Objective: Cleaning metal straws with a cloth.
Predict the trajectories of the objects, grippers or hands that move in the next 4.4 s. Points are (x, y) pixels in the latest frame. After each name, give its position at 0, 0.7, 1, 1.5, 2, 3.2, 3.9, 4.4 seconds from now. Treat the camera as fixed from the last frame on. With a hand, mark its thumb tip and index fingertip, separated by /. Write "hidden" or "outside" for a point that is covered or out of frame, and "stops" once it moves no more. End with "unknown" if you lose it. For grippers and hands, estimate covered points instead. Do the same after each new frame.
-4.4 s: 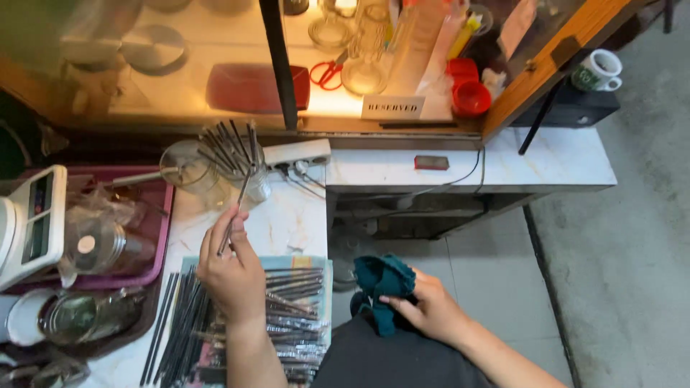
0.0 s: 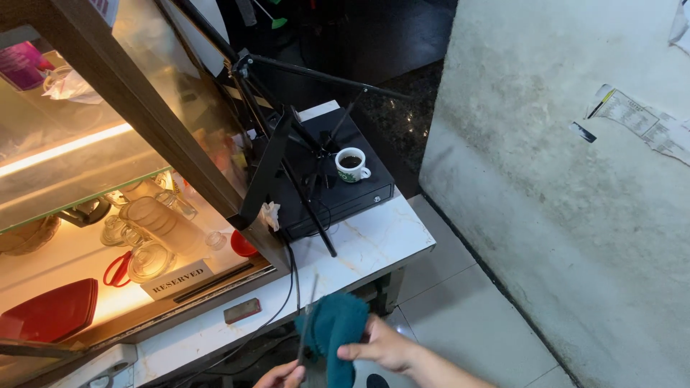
teal cloth: (336, 330) (344, 381) (372, 385) outside (286, 360) outside outside outside
metal straw: hidden (304, 357) (270, 383) (310, 368) outside hidden hidden hidden
right hand: (342, 344)/(333, 322) outside/(344, 386) outside/(361, 381) outside/(304, 376) (287, 344)/(284, 342) outside outside outside

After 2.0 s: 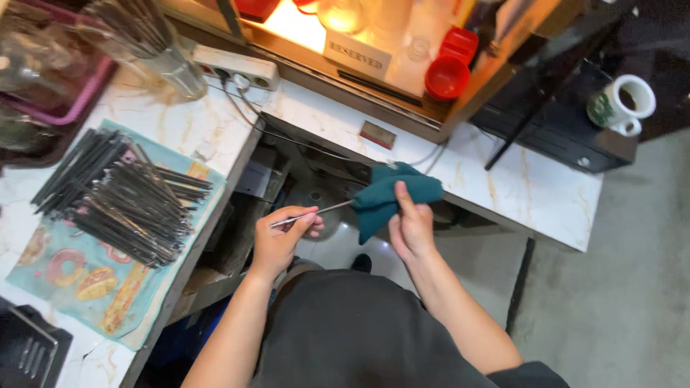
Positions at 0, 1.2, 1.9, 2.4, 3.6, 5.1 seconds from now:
teal cloth: (390, 197) (339, 211) (334, 183) (293, 198) (259, 206) (284, 207)
metal straw: hidden hidden (136, 203) (292, 173) (255, 185) (75, 36)
left hand: (309, 219)/(316, 211) (149, 179)/(130, 188) (145, 207)/(153, 220) (292, 208)/(300, 201) (278, 226)/(286, 226) (74, 32)/(76, 21)
right hand: (404, 188)/(399, 184) (346, 212)/(353, 226) (338, 182)/(337, 184) (297, 202)/(293, 196) (263, 206)/(260, 208) (280, 222)/(281, 217)

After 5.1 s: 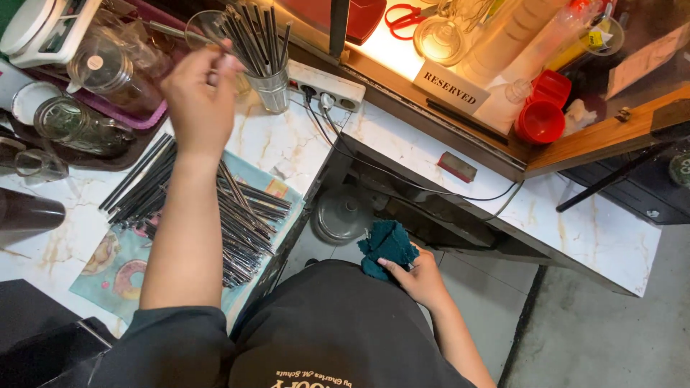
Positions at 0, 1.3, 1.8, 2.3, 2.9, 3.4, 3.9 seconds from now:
teal cloth: (386, 248) (417, 236) (427, 264) (460, 227) (356, 263) (386, 276) (425, 268)
metal straw: hidden (371, 209) (428, 251) (375, 248) (354, 228) (364, 269) (242, 117)
left hand: (221, 59)/(222, 46) (357, 224)/(363, 228) (403, 275)/(408, 276) (348, 274)/(353, 275) (330, 275)/(330, 265) (359, 262)/(360, 261) (228, 126)/(227, 119)
right hand: (383, 264)/(382, 258) (428, 249)/(425, 245) (427, 266)/(430, 250) (460, 230)/(455, 220) (352, 275)/(350, 270) (389, 295)/(388, 287) (421, 282)/(421, 276)

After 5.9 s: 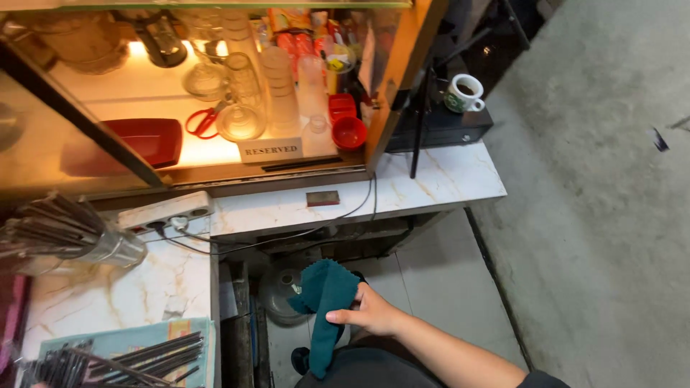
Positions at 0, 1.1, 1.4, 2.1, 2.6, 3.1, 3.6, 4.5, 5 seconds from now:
teal cloth: (326, 305) outside outside outside outside outside (354, 292) (283, 321) (273, 362)
right hand: (330, 320)/(324, 310) outside outside outside outside outside (362, 299)/(355, 299) (284, 331)/(282, 327) (288, 362)/(278, 354)

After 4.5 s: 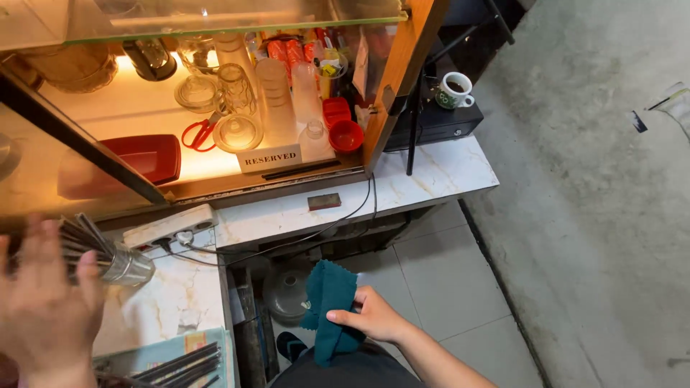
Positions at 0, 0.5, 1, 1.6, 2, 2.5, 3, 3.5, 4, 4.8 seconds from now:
teal cloth: (330, 307) (322, 345) (337, 349) (323, 353) (329, 370) (319, 386) (346, 353) (352, 351) (376, 336) outside
metal straw: hidden hidden hidden hidden (141, 377) (316, 364) (340, 341) (333, 368) (302, 321) (271, 374)
left hand: (74, 269)/(33, 255) outside/(159, 383) outside outside outside/(153, 363) (310, 377)/(297, 353) outside/(307, 380) outside (279, 378)/(285, 372) (257, 358)/(263, 353)
right hand: (333, 317)/(328, 313) (337, 345)/(325, 338) (366, 332)/(357, 346) (347, 347)/(320, 348) (349, 370)/(325, 352) outside/(319, 380) (345, 364)/(343, 342) (354, 356)/(351, 337) (385, 350)/(381, 319) outside

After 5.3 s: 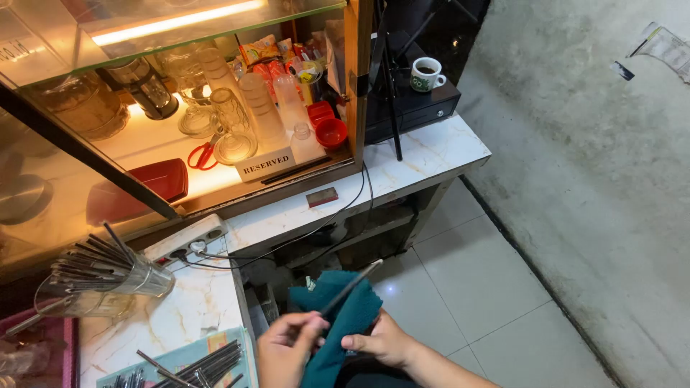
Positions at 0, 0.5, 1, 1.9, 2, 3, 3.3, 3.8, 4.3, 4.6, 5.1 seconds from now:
teal cloth: (337, 318) (369, 289) (349, 309) (343, 331) (346, 324) (330, 318) (329, 322) (266, 330) (239, 327) (259, 320) (350, 337)
metal straw: (343, 294) (343, 323) (316, 328) (148, 287) (98, 301) hidden hidden hidden hidden hidden hidden
metal straw: hidden hidden hidden hidden hidden hidden hidden hidden outside outside (318, 326)
left hand: (306, 323)/(307, 316) (320, 341)/(321, 334) (294, 336)/(290, 331) (148, 284)/(144, 285) (114, 283)/(108, 288) (186, 373)/(169, 372) (213, 386)/(205, 378) outside outside outside (344, 345)/(340, 335)
right hand: (346, 339)/(338, 309) (374, 290)/(371, 277) (351, 344)/(354, 338) (348, 350)/(347, 343) (349, 347)/(347, 340) (333, 338)/(331, 330) (332, 340)/(329, 332) (279, 346)/(280, 341) (256, 333)/(259, 330) (276, 320)/(276, 320) (351, 336)/(337, 339)

